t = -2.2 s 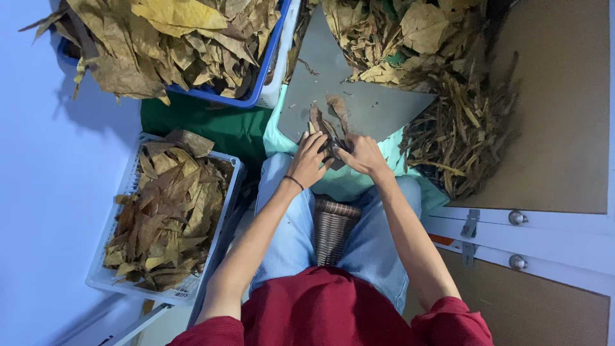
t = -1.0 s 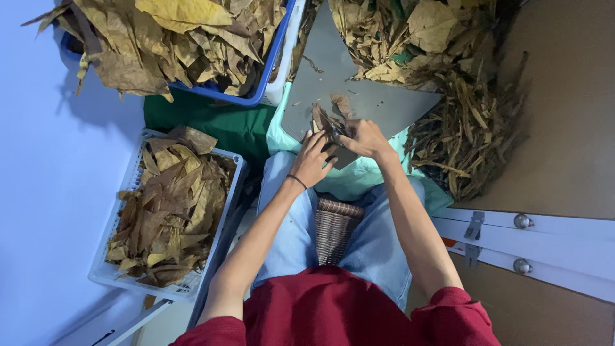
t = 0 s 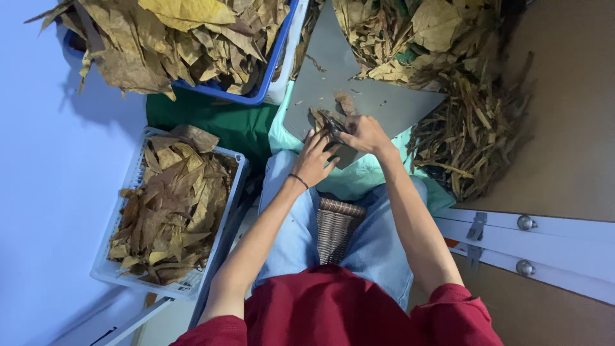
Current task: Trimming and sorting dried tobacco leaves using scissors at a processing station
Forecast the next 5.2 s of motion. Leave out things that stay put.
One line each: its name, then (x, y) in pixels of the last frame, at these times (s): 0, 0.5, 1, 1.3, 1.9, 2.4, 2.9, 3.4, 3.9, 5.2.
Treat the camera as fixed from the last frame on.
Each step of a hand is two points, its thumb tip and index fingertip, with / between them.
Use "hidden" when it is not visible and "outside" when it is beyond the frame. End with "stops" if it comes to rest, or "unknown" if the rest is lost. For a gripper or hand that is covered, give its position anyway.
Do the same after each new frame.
black-handled scissors: (335, 129) (341, 129) (340, 133) (344, 125) (345, 123) (343, 123) (341, 117) (385, 102) (380, 99) (383, 110)
dark brown tobacco leaf: (332, 115) (334, 115) (336, 115) (337, 114) (336, 113) (336, 113) (335, 113) (341, 117) (344, 118) (349, 75)
left hand: (342, 157)/(340, 146) (336, 157)/(335, 142) (333, 146)/(334, 122) (334, 148)/(334, 124) (334, 148)/(333, 124) (334, 148)/(331, 128) (334, 148)/(330, 131) (334, 144)/(334, 124) (334, 122)/(320, 111) (342, 71)/(340, 63)
right hand: (338, 135)/(353, 136) (342, 136)/(354, 137) (340, 141)/(353, 144) (346, 135)/(362, 139) (347, 134)/(361, 134) (344, 134)/(357, 133) (343, 129)/(355, 127) (382, 112)/(398, 107) (377, 108)/(377, 107) (347, 79)/(357, 81)

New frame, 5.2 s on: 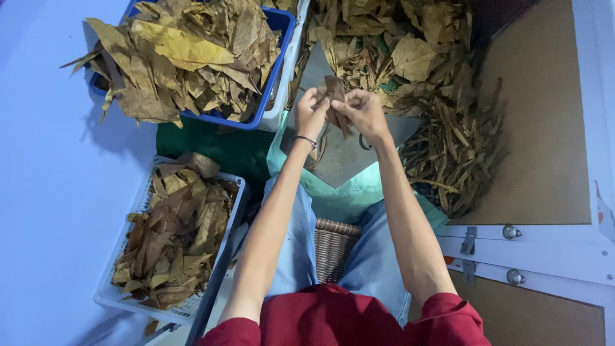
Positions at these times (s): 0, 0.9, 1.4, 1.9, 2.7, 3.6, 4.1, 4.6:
dark brown tobacco leaf: (334, 101) outside (192, 12) (190, 30) stops
thin leaf stem scrap: (318, 151) (318, 151) (318, 151) (316, 160) (399, 108) hidden hidden hidden
broad yellow-tan tobacco leaf: (413, 59) (413, 59) (413, 59) (413, 59) (413, 59) (413, 59) (408, 61) (374, 78)
left hand: (328, 98)/(327, 91) outside outside (270, 81)/(267, 66) (315, 137)/(322, 128) (338, 164)/(335, 144) (340, 161)/(336, 143) (333, 149)/(330, 133)
right hand: (332, 104)/(341, 105) (210, 4)/(228, 11) (223, 16)/(240, 2) (306, 144)/(329, 128) (393, 117)/(388, 111) (415, 81)/(419, 70) (412, 78)/(409, 81) (399, 76)/(385, 69)

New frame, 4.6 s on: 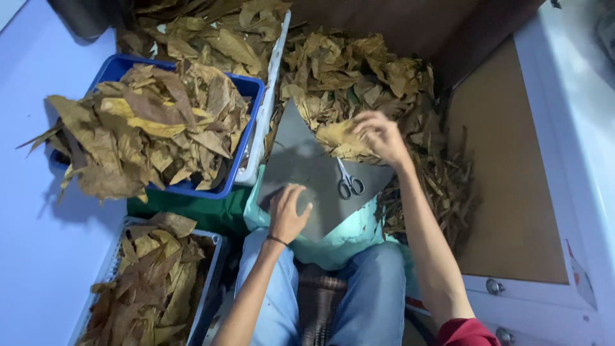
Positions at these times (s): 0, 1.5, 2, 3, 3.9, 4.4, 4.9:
black-handled scissors: (347, 181) (338, 209) (337, 232) (333, 227) (322, 248) (315, 246) (310, 236)
broad yellow-tan tobacco leaf: (344, 137) (296, 206) (298, 207) (298, 207) (304, 200) stops
left hand: (310, 206)/(305, 190) (324, 226)/(312, 199) (318, 218)/(314, 200) (314, 221)/(317, 206) (306, 220)/(308, 204) (304, 219)/(304, 202) (305, 220)/(301, 204)
right hand: (367, 135)/(353, 130) (342, 207)/(343, 205) (330, 222)/(334, 238) (332, 224)/(333, 233) (318, 245)/(324, 255) (315, 245)/(318, 254) (308, 244)/(320, 249)

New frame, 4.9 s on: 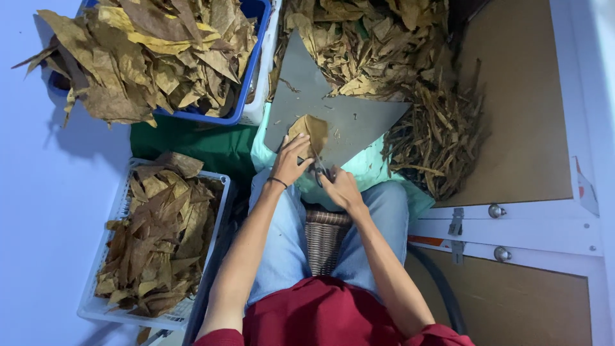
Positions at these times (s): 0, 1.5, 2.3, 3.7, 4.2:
black-handled scissors: (321, 169) (321, 165) (319, 161) (317, 149) (315, 146)
right hand: (319, 176)/(330, 182) (317, 171)/(329, 170) (320, 162)/(326, 168) (321, 149)/(322, 156) (319, 146)/(318, 153)

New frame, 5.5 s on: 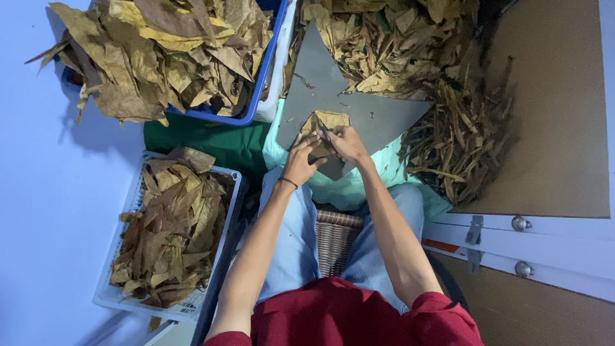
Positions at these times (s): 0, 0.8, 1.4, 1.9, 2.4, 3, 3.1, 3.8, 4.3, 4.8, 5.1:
black-handled scissors: (324, 134) (348, 178) (340, 173) (336, 172) (333, 168) (332, 166) (331, 164) (330, 155) (330, 151) stops
left hand: (328, 158)/(322, 139) (327, 153)/(321, 138) (325, 157)/(324, 143) (324, 158)/(324, 149) (326, 156)/(323, 147) (325, 158)/(325, 150) (324, 157)/(323, 152) (323, 157)/(323, 153) (323, 157)/(322, 154) (320, 152)/(319, 139) (322, 153)/(319, 138)
right hand: (329, 133)/(327, 141) (344, 173)/(348, 184) (338, 172)/(340, 182) (337, 173)/(338, 182) (332, 169)/(334, 178) (329, 162)/(328, 177) (332, 160)/(329, 172) (331, 155)/(330, 162) (330, 150)/(330, 158) stops

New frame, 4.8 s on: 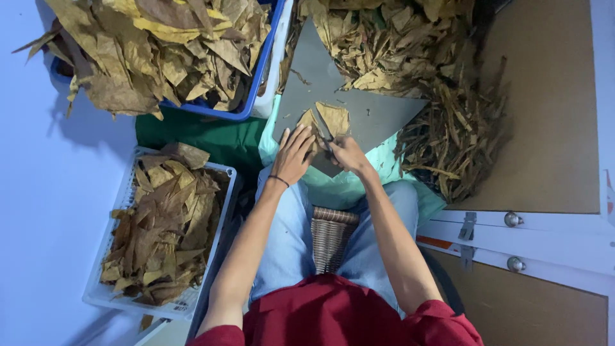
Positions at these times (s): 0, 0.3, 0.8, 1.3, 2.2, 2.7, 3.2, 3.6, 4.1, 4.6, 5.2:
black-handled scissors: (328, 145) (326, 144) (326, 142) (323, 138) (322, 133) (320, 137) (319, 137) (319, 136) (319, 132) (321, 128) (372, 118)
right hand: (327, 145)/(328, 153) (329, 145)/(327, 152) (330, 144)/(328, 151) (327, 139)/(326, 146) (324, 134)/(323, 143) (322, 143)/(333, 144) (316, 144)/(328, 140) (317, 143)/(327, 140) (318, 139)/(327, 137) (322, 136)/(329, 135) (369, 128)/(384, 125)

